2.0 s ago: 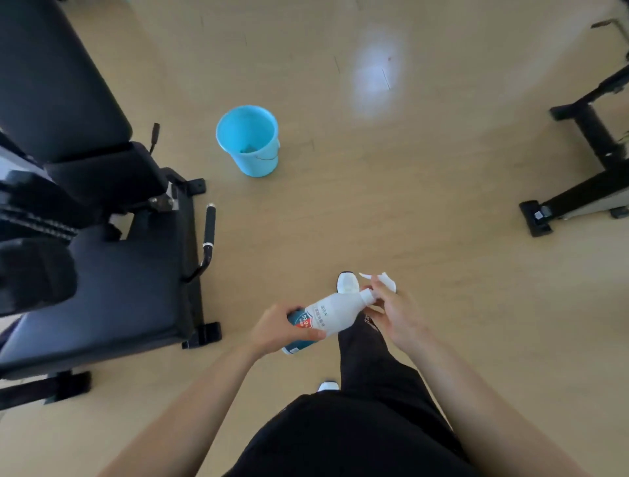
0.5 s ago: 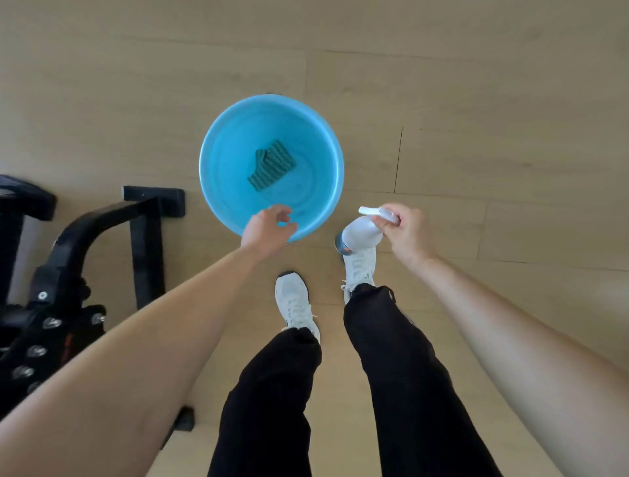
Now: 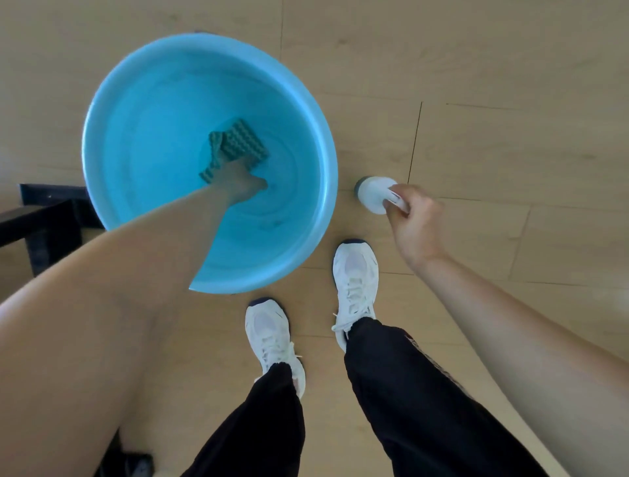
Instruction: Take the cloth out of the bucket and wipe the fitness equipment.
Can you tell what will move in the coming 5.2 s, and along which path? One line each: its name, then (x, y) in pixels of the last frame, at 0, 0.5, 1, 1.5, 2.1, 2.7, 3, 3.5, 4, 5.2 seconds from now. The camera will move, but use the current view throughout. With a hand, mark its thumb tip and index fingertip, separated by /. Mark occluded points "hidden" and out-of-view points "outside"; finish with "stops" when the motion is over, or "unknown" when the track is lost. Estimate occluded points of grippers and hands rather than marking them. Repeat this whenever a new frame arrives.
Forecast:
green striped cloth: (246, 176) (267, 196) outside hidden hidden hidden hidden hidden hidden hidden
right hand: (391, 208)/(387, 201) (375, 226)/(399, 189) outside/(238, 404) unknown

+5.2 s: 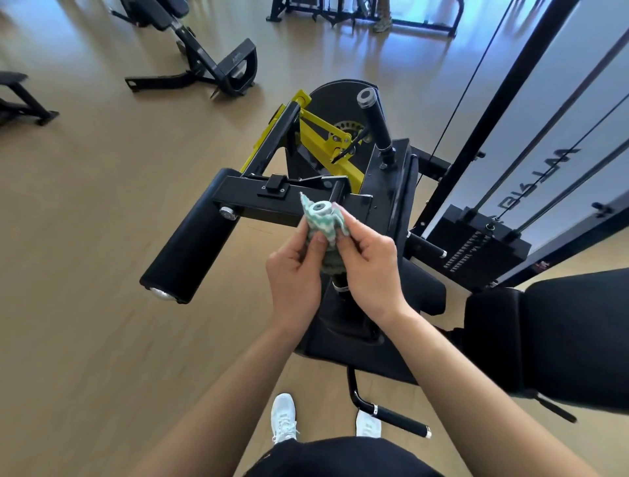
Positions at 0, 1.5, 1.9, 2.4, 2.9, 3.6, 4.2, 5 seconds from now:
green striped cloth: (325, 228) (394, 229) (389, 154) (375, 139) (371, 116) (379, 140) (377, 137) (373, 121)
left hand: (318, 234)/(315, 213) (285, 209)/(296, 208) (372, 154)/(366, 128) (363, 135)/(366, 130) (358, 115)/(369, 107) (369, 136)/(383, 131) (365, 129)/(379, 121) (364, 124)/(378, 106)
right hand: (337, 232)/(338, 203) (409, 207)/(411, 192) (392, 136)/(392, 124) (388, 132)/(382, 121) (382, 112)/(375, 106) (386, 133)/(381, 123) (383, 131)/(380, 120) (373, 121)/(377, 99)

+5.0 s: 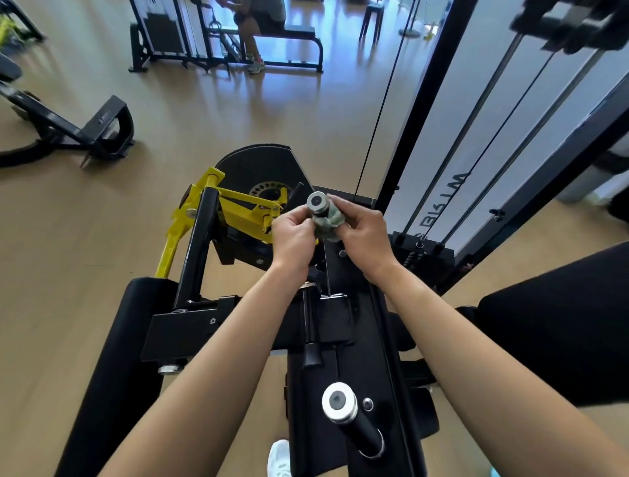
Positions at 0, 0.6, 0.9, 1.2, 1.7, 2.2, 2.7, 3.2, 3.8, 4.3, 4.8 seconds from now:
green striped cloth: (328, 221) (407, 307) (479, 399) (476, 426) (424, 437) (401, 408) (372, 307) (357, 250) (365, 282) (368, 294) (399, 366)
left hand: (318, 224)/(330, 206) (407, 299)/(400, 293) (484, 357)/(471, 359) (489, 417)/(480, 424) (425, 450)/(415, 460) (409, 458)/(407, 444) (405, 345)/(383, 317) (383, 332)/(370, 299) (378, 328)/(368, 300) (381, 326)/(371, 299) (385, 330)/(367, 306)
right hand: (329, 222)/(326, 197) (423, 294)/(415, 290) (478, 349)/(471, 368) (470, 375)/(478, 396) (416, 446)/(406, 386) (397, 390)/(396, 348) (371, 284)/(371, 262) (365, 223)/(360, 214) (367, 255)/(367, 234) (370, 271)/(370, 250) (388, 341)/(389, 301)

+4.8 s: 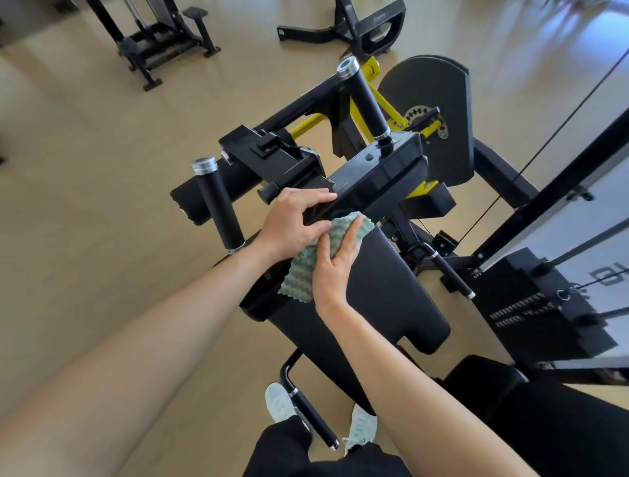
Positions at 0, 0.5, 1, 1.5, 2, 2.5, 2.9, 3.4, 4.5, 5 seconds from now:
green striped cloth: (316, 256) (315, 250) (277, 288) (280, 287) (247, 310) (246, 306) (260, 301) (291, 281) (405, 187) (340, 237)
left hand: (330, 223)/(333, 194) (295, 242)/(313, 213) (242, 283)/(241, 266) (222, 307)/(220, 306) (230, 311)/(241, 312) (229, 292)/(240, 295) (248, 320)/(259, 325) (267, 327)/(275, 326) (312, 285)/(310, 248) (314, 289)/(311, 249)
right hand: (323, 230)/(360, 212) (326, 224)/(355, 205) (282, 265)/(325, 255) (290, 261)/(331, 256) (234, 314)/(282, 298) (260, 322)/(256, 310) (248, 298)/(282, 275) (295, 254)/(325, 234) (429, 142)/(404, 166) (357, 213)/(358, 217)

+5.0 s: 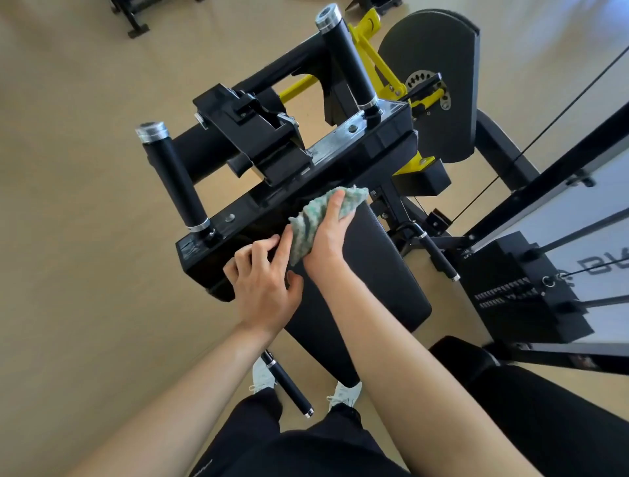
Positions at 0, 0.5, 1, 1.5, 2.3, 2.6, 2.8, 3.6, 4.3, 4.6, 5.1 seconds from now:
green striped cloth: (316, 216) (323, 209) (294, 237) (298, 260) (295, 254) (260, 279) (265, 277) (308, 333) (286, 381) (285, 379) (294, 393)
left hand: (285, 271)/(282, 229) (275, 280)/(276, 239) (285, 280)/(291, 271) (285, 272)/(291, 267) (282, 261)/(292, 257) (252, 285)/(260, 283) (255, 284)/(263, 281) (286, 330)/(291, 325) (269, 370)/(266, 366) (277, 375)/(285, 362) (288, 384)/(290, 379)
right hand: (335, 192)/(338, 195) (347, 175)/(387, 180) (285, 238)/(331, 210) (299, 275)/(308, 249) (307, 251)/(326, 236) (270, 281)/(282, 264) (280, 272)/(288, 261) (333, 350)/(341, 345) (282, 414)/(286, 407) (281, 393)/(294, 387) (292, 405)/(296, 401)

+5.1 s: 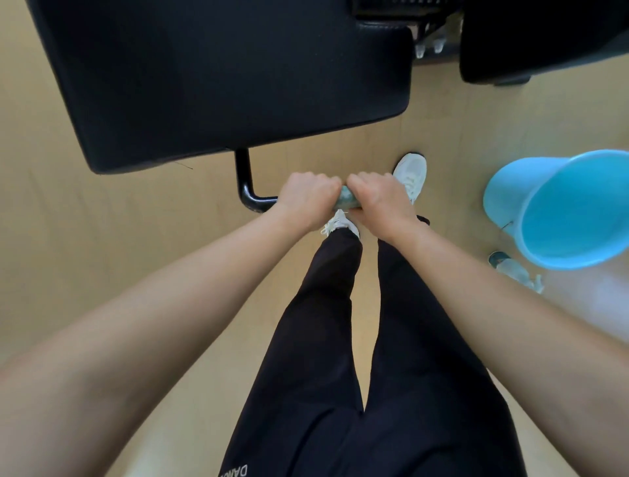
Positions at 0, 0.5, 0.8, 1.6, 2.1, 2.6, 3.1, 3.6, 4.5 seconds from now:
green striped cloth: (346, 198) (347, 197) (309, 201) (333, 196) (382, 201) (298, 199) (356, 197) (355, 170) outside
left hand: (330, 198)/(326, 191) (329, 200)/(326, 192) (296, 216)/(291, 197) (274, 202)/(268, 195) (275, 200)/(271, 195) (274, 199)/(271, 195) (275, 200)/(271, 195) (290, 204)/(285, 184) outside
right hand: (359, 210)/(358, 201) (364, 209)/(356, 194) (305, 215)/(306, 193) (310, 186)/(317, 201) (396, 205)/(388, 203) (308, 215)/(300, 205) (358, 210)/(359, 203) (364, 177)/(365, 167) outside

